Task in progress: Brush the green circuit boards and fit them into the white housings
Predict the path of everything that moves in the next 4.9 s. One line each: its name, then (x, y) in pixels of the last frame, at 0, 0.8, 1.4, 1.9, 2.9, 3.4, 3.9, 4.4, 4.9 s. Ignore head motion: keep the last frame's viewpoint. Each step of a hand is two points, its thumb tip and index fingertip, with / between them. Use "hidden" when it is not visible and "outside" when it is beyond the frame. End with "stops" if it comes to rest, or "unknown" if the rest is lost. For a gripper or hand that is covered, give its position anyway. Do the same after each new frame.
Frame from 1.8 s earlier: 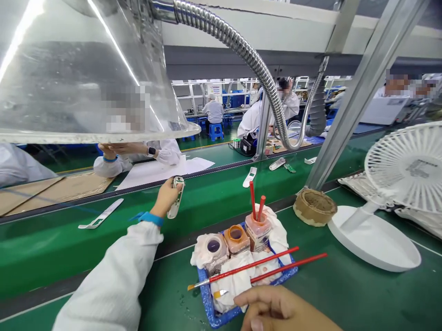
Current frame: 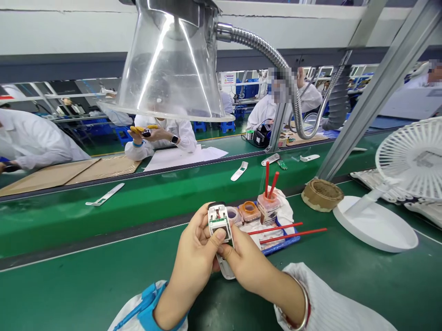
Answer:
white housing with fitted circuit board: hidden (202, 182) (199, 174) (129, 197) (129, 197) (129, 197) (129, 197) hidden hidden
white plastic housing: (270, 160) (270, 160) (270, 160) (270, 160) (270, 160) (270, 160) (270, 160) (217, 165) (190, 168)
green circuit board: (282, 165) (282, 165) (282, 165) (282, 165) (282, 165) (282, 165) (282, 165) (282, 165) (208, 160)
red-handled brush: (262, 231) (262, 231) (254, 219) (278, 232) (288, 230) (277, 220) (253, 203) (281, 179) (318, 183)
right hand: (213, 239)/(209, 235) (260, 242)/(252, 240) (257, 229)/(255, 234) (255, 229)/(250, 244) (247, 212)/(259, 225) (245, 210)/(254, 221) (236, 205)/(245, 216) (267, 182)/(270, 197) (316, 179)/(311, 188)

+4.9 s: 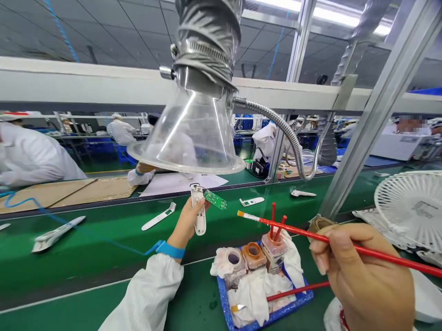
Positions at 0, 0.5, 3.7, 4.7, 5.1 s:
white plastic housing: (199, 209) hidden (283, 247) outside hidden
green circuit board: (215, 200) outside (253, 227) outside outside
red-handled brush: (335, 242) outside (416, 260) outside outside
left hand: (204, 196)/(205, 195) (203, 278)/(206, 282) (214, 223)/(208, 219) (234, 302)/(229, 302) (218, 308)/(215, 297)
right hand: (329, 233)/(324, 241) (323, 311)/outside (413, 259)/(416, 266) outside (385, 330)/outside

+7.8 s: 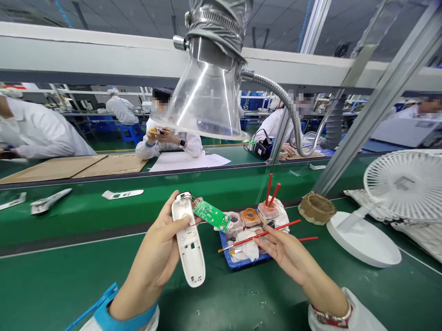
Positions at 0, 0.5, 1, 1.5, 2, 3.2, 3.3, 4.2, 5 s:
white plastic housing: (189, 239) (203, 248) (189, 215) (191, 199) hidden (224, 216) (225, 217) (228, 231) (226, 248)
green circuit board: (212, 216) (230, 231) (208, 205) (204, 189) (250, 246) (242, 227) (242, 228) (237, 231) (239, 232)
left hand: (195, 214)/(179, 190) (207, 218)/(193, 193) (194, 197)/(182, 180) (195, 187)/(187, 173) unknown
right hand: (264, 228)/(264, 226) (281, 235)/(268, 230) (254, 241)/(242, 240) (272, 237)/(263, 241) (269, 242)/(228, 244) (233, 238)/(232, 212) (235, 235)/(233, 212) (232, 244)/(235, 207) (238, 236)/(238, 213)

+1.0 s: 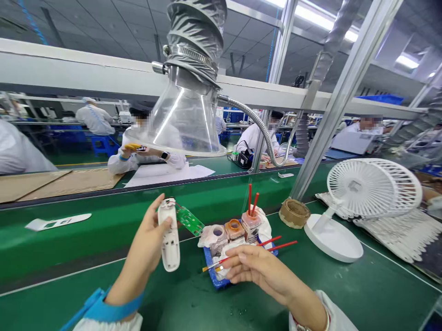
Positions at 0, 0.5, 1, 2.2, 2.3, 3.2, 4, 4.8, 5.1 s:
white plastic housing: (169, 234) (172, 216) hidden (207, 231) (207, 232) (210, 248) (208, 267) (208, 263) (209, 260)
green circuit board: (190, 221) (186, 203) (231, 261) (223, 242) (224, 242) (219, 247) (221, 247) (217, 249) (213, 248)
left hand: (175, 214)/(162, 195) (176, 203)/(169, 188) unknown
right hand: (237, 254)/(226, 255) (254, 248)/(247, 253) (247, 254)/(210, 262) (215, 255)/(214, 226) (217, 251)/(215, 226) (214, 261)/(216, 221) (220, 252)/(219, 228) (220, 251)/(216, 232) (221, 248)/(215, 235)

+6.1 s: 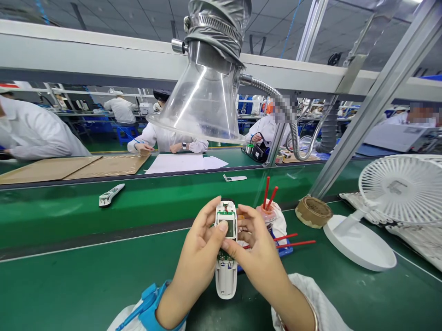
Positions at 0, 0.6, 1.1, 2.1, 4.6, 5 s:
white plastic housing: (226, 250) (226, 241) (228, 246) (224, 241) (205, 184) (192, 186)
green circuit board: (226, 238) (224, 229) (228, 234) (224, 229) (208, 183) (193, 186)
red-handled brush: (278, 239) (278, 239) (278, 239) (278, 239) (278, 239) (294, 256)
left hand: (223, 220)/(219, 199) (224, 213)/(215, 195) (230, 226)/(219, 196) (228, 216)/(226, 200) (212, 182)/(208, 175) (182, 237)/(176, 256)
right hand: (222, 238)/(236, 210) (219, 232)/(215, 219) (217, 241)/(215, 223) (218, 228)/(213, 226) (254, 269)/(246, 265) (265, 248)/(257, 250)

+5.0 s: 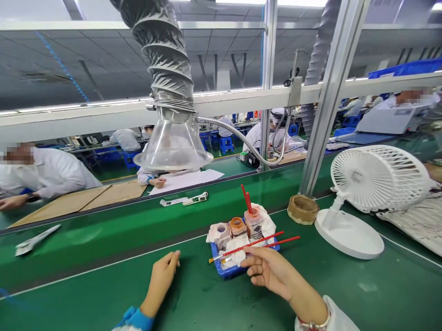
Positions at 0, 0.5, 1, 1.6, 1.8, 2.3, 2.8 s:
red-handled brush: (247, 246) (247, 244) (273, 230) (230, 226) (237, 235) (243, 251) (241, 266)
left hand: (179, 248)/(177, 266) (180, 271)/(184, 286) (182, 271)/(187, 286) (179, 271)/(188, 271) stops
right hand: (247, 248)/(243, 251) (248, 240)/(243, 250) (247, 220)/(253, 232) (216, 224)/(225, 232) (222, 231)/(231, 238) (229, 243)/(236, 250) (237, 263)/(240, 270)

